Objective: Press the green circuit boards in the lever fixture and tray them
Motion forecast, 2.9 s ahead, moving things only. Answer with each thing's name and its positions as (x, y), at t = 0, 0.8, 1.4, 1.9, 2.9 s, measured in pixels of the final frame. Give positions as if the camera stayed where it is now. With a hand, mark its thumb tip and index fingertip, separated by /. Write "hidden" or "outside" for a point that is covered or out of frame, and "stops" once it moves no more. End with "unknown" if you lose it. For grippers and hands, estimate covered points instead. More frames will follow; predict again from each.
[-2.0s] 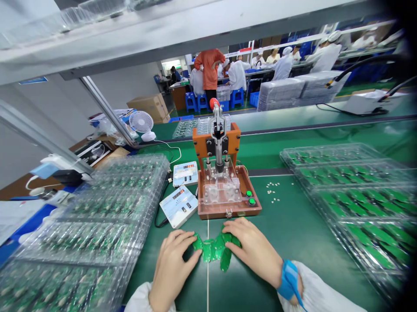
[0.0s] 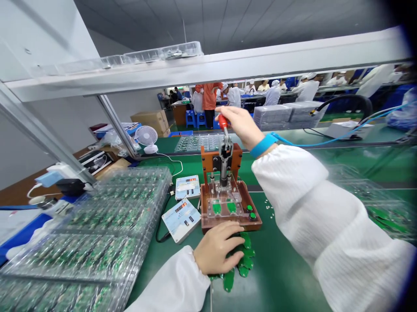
red-handled fixture lever: (222, 120) (226, 169) (229, 168) stops
left hand: (242, 254)/(246, 243) (242, 249)/(247, 243) (216, 236)/(213, 239) (190, 224)/(191, 191) (185, 227)/(187, 192)
right hand: (217, 101)/(212, 112) (228, 192)/(223, 180) (234, 191)/(228, 180) stops

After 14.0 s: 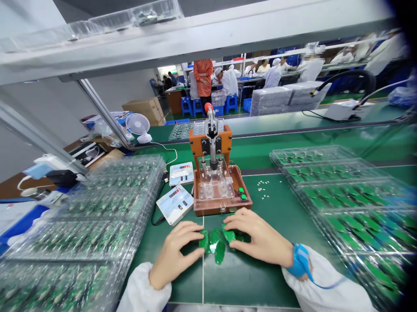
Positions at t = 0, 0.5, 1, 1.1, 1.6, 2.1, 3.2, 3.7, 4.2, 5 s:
red-handled fixture lever: (208, 107) (208, 107) (208, 107) (208, 107) (208, 107) (208, 107) (212, 149) (214, 148) stops
green circuit board: (204, 240) (209, 191) stops
green circuit board: (228, 233) (223, 188) (224, 190) (224, 190) (222, 189) (222, 189) (222, 189) hidden hidden hidden
left hand: (203, 244)/(204, 236) (208, 194)/(209, 190) (208, 194)/(210, 191) (209, 193)/(210, 191) (207, 194)/(209, 192) (190, 187)/(192, 180) (185, 182)/(184, 176) (184, 205)/(184, 178) (183, 205)/(184, 177) (179, 211)/(181, 179)
right hand: (230, 241)/(225, 229) (221, 193)/(221, 185) (223, 194)/(222, 190) (223, 193)/(221, 190) (243, 159)/(241, 155) (200, 80)/(203, 103) (215, 173)/(205, 158) (217, 173)/(208, 159) stops

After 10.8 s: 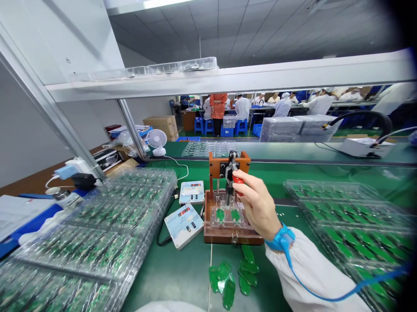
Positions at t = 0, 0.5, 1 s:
red-handled fixture lever: (238, 179) (233, 130) (230, 135)
right hand: (241, 193)/(230, 184) (231, 119)/(226, 127) (256, 144)/(258, 140)

